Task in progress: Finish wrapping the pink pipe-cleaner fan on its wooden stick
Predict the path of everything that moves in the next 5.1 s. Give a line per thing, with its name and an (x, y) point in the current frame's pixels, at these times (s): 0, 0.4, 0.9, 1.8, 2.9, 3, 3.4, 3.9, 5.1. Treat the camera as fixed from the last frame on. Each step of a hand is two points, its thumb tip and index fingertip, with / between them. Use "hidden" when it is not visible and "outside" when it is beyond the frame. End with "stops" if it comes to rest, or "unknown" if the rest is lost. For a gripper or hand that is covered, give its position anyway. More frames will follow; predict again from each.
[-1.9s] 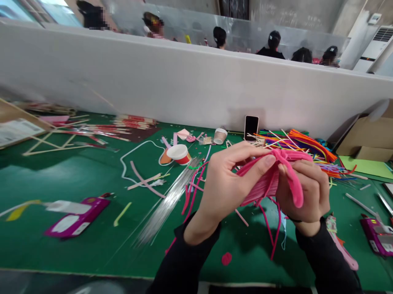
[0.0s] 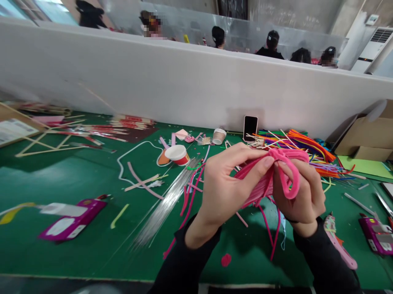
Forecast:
pink pipe-cleaner fan: (267, 176) (270, 175) (273, 169) (281, 166) (265, 159) (262, 156) stops
left hand: (272, 158)/(276, 160) (272, 160)/(275, 161) (273, 158)/(276, 160) (276, 195)/(283, 192) (254, 163)/(258, 153) (250, 161)/(253, 153) (244, 161)/(248, 153) (250, 164)/(257, 153) (257, 160)/(257, 150)
right hand: (275, 172)/(278, 165) (280, 170)/(283, 165) (281, 162)/(283, 161) (289, 193)/(282, 188) (266, 168)/(264, 164) (264, 166)/(263, 162) (261, 162)/(260, 161) (268, 156)/(265, 152) (264, 160)/(261, 156)

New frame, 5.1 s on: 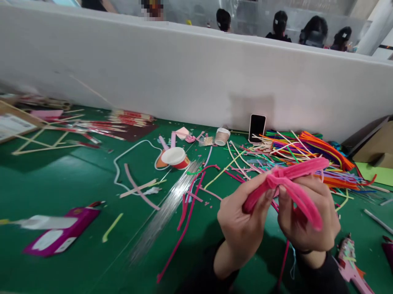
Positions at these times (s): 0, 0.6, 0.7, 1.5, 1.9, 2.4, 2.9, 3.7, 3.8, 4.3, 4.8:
pink pipe-cleaner fan: (279, 180) (279, 178) (280, 178) (280, 176) (279, 175) (281, 176) (278, 174) (278, 181) (280, 182) (281, 185) (284, 186)
left hand: (271, 187)/(273, 175) (271, 189)/(271, 170) (270, 189)/(271, 170) (269, 188)/(268, 169) (271, 186)/(272, 169) (272, 185)/(273, 168) (265, 170)/(266, 156) (274, 148)/(279, 141) (276, 150)/(280, 142) (278, 151)/(280, 143) (277, 159)/(283, 153)
right hand: (282, 190)/(280, 188) (279, 189)/(278, 198) (279, 190)/(279, 199) (280, 185)/(281, 196) (282, 180)/(281, 180) (288, 189)/(296, 181) (289, 184)/(296, 186) (300, 145)/(306, 159) (301, 145)/(307, 160) (290, 156)/(295, 155) (296, 159)/(302, 161)

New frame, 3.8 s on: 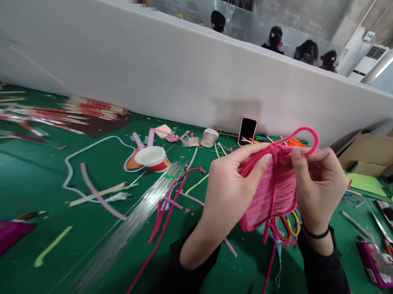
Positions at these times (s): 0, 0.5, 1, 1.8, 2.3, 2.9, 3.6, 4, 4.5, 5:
pink pipe-cleaner fan: (273, 186) (274, 188) (278, 190) (280, 196) (284, 194) (284, 195) (282, 196) (281, 196) (282, 196) (297, 204)
left hand: (271, 154)/(275, 147) (272, 155)/(274, 148) (271, 163)/(277, 157) (272, 171)/(280, 169) (276, 172)/(272, 165) (280, 179)/(278, 156) (280, 181)/(282, 160) (278, 179)/(280, 158) (276, 177)/(277, 158) (295, 183)/(287, 155)
right hand: (294, 151)/(299, 165) (283, 161)/(288, 160) (290, 163)/(294, 165) (285, 171)/(294, 175) (294, 169)/(296, 170) (297, 168)/(299, 167) (294, 171)/(298, 168) (292, 171)/(295, 166) (293, 172)/(295, 169) (322, 195)/(320, 186)

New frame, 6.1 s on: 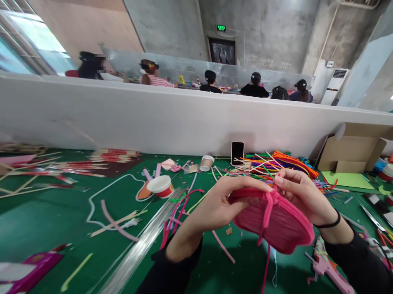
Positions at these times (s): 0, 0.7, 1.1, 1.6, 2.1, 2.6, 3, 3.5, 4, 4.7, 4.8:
pink pipe-cleaner fan: (273, 218) (276, 222) (276, 215) (268, 201) (258, 193) (272, 210) (274, 194) (269, 188) (267, 186) stops
left hand: (251, 198)/(271, 192) (277, 211)/(272, 207) (275, 203)/(273, 208) (270, 185)/(273, 194) (257, 168)/(266, 160) (261, 188)/(262, 183) (275, 189)/(275, 183) (273, 183)/(275, 179) (273, 183)/(276, 180) (275, 188)/(273, 186) (276, 189)/(273, 186)
right hand: (274, 177)/(277, 184) (282, 149)/(287, 157) (285, 136)/(294, 148) (273, 163)/(272, 174) (282, 207)/(283, 204) (286, 188)/(287, 194) (297, 166)/(294, 163) (279, 174)/(278, 178) (287, 177)/(284, 186) (277, 173)/(279, 180) (277, 174)/(279, 181)

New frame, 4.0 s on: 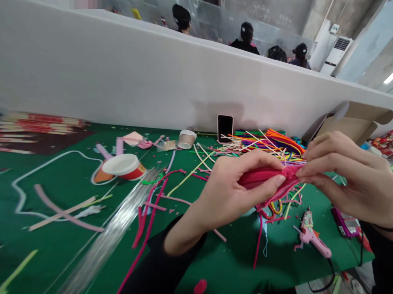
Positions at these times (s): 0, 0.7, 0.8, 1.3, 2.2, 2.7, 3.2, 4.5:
pink pipe-cleaner fan: (273, 181) (273, 182) (273, 183) (271, 185) (277, 194) (273, 192) (277, 192) (256, 198)
left hand: (282, 177)/(285, 173) (285, 185)/(283, 182) (286, 187)/(283, 184) (280, 182)/(280, 183) (289, 190)/(274, 187) (281, 192)/(277, 192) (290, 201)/(297, 189) (248, 163)/(259, 174)
right hand: (304, 172)/(300, 185) (290, 166)/(293, 176) (290, 167)/(293, 178) (302, 178)/(295, 194) (284, 182)/(293, 186) (282, 179)/(291, 184) (281, 187)/(291, 187) (258, 195)/(260, 199)

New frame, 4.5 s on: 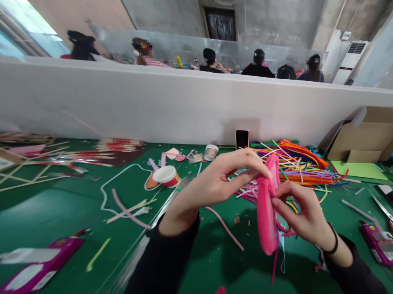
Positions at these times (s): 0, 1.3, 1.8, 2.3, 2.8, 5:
pink pipe-cleaner fan: (268, 203) (276, 186) (278, 187) (280, 187) (289, 197) (288, 193)
left hand: (259, 171)/(269, 180) (272, 166)/(279, 162) (274, 165)/(279, 158) (279, 167)/(283, 160) (284, 182)/(284, 168) (283, 172)/(281, 165)
right hand: (271, 201)/(273, 204) (276, 191)/(270, 184) (275, 187)/(275, 189) (287, 178)/(283, 187) (342, 156)/(321, 159) unknown

